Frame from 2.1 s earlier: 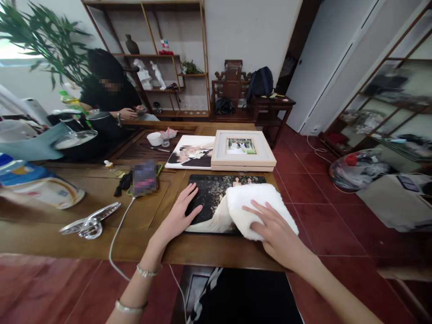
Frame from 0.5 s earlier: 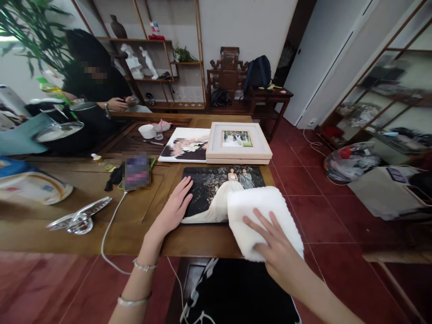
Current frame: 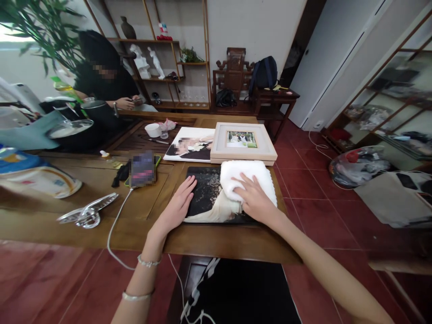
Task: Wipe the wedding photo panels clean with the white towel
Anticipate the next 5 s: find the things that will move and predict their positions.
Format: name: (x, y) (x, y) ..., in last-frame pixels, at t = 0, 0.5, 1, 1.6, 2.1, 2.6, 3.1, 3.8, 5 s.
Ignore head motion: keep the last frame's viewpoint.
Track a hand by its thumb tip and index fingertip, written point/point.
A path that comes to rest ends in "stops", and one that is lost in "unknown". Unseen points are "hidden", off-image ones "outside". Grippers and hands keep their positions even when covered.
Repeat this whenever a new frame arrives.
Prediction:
white folded towel: (247, 183) (242, 221) (231, 179) (226, 208) (224, 190) (254, 189) (218, 209) (221, 177) (260, 191)
right hand: (250, 202)/(232, 194) (239, 248)/(222, 246) (229, 195)/(212, 187) (220, 233)/(204, 229) (216, 210)/(203, 206) (251, 210)/(233, 202) (206, 236)/(200, 238) (213, 190)/(201, 183) (265, 210)/(244, 207)

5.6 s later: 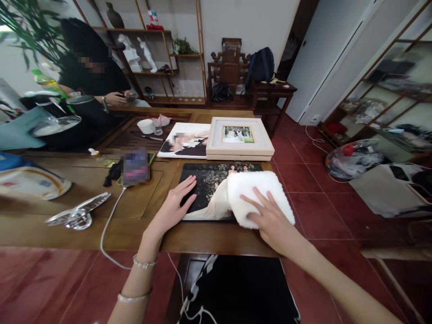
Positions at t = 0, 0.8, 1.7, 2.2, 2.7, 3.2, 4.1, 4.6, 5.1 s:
white folded towel: (259, 199) (263, 227) (254, 186) (254, 217) (242, 176) (249, 225) (238, 199) (232, 199) (228, 184)
right hand: (270, 223)/(245, 220) (268, 255)/(247, 256) (262, 208)/(240, 204) (263, 246)/(237, 244) (245, 196)/(224, 188) (241, 251)/(227, 253) (237, 222)/(218, 220) (233, 221)/(212, 220) (222, 203)/(207, 200)

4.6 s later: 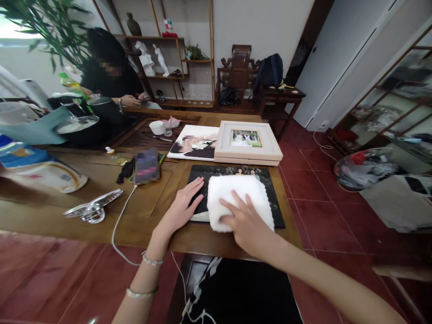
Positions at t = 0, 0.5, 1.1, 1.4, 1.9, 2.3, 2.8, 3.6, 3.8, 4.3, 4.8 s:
white folded towel: (240, 202) (235, 187) (240, 205) (234, 177) (220, 209) (253, 209) (217, 170) (267, 181) (272, 201) (267, 205) (262, 191)
right hand: (240, 225)/(219, 222) (229, 206)/(214, 202) (240, 228)/(220, 223) (233, 195)/(214, 187) (216, 231)/(203, 236) (263, 235)/(234, 230) (213, 180)/(201, 182) (274, 203)/(252, 195) (278, 226)/(256, 223) (278, 232)/(256, 229) (268, 214)/(247, 209)

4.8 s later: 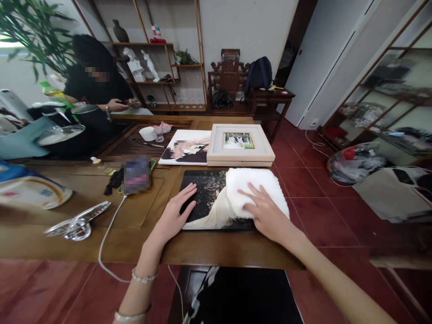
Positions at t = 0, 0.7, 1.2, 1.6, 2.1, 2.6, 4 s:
white folded towel: (256, 193) (255, 202) (256, 199) (258, 230) (242, 183) (248, 235) (226, 185)
right hand: (263, 216)/(242, 212) (267, 227)/(245, 225) (265, 225)/(243, 222) (271, 262)/(247, 262) (245, 204)/(224, 196) (257, 268)/(231, 267) (219, 207)/(207, 200)

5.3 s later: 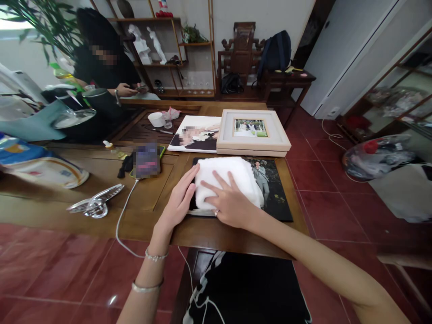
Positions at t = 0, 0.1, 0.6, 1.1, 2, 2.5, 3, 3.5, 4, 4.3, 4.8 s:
white folded towel: (228, 184) (223, 188) (247, 209) (213, 164) (265, 182) (271, 230) (262, 171) (263, 204) (247, 187) (242, 174) (247, 211)
left hand: (195, 185)/(201, 167) (192, 184)/(199, 167) (203, 188)/(210, 175) (203, 189)/(211, 183) stops
right hand: (214, 207)/(204, 203) (211, 218)/(201, 215) (246, 240)/(231, 239) (202, 174)/(194, 173) (259, 204)/(248, 202) (270, 265)/(256, 267) (257, 189)/(252, 189) (260, 231)/(252, 234) (242, 209)/(229, 205) (232, 192)/(224, 187) (238, 242)/(227, 238)

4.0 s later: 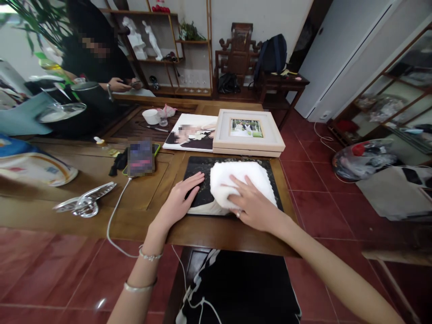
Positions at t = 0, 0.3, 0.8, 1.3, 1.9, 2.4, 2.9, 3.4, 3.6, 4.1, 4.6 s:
white folded towel: (242, 185) (238, 173) (243, 210) (236, 172) (238, 203) (232, 169) (236, 220) (238, 173) (226, 178) (228, 220) (237, 174)
left hand: (199, 188)/(207, 178) (199, 188)/(207, 178) (199, 187)/(207, 179) (200, 187)/(207, 179) (200, 187)/(207, 179) (199, 187)/(207, 178) (200, 186)/(207, 177) (197, 185)/(205, 174) (186, 182)/(195, 165) (190, 186)/(203, 173) (200, 190)/(206, 178)
right hand: (237, 207)/(224, 203) (227, 190)/(220, 186) (233, 240)/(222, 236) (223, 189)/(216, 183) (227, 232)/(216, 227) (216, 182)/(212, 177) (220, 250)/(211, 245) (224, 189)/(216, 182) (213, 198)/(205, 192) (224, 261)/(216, 256) (222, 186)/(220, 188)

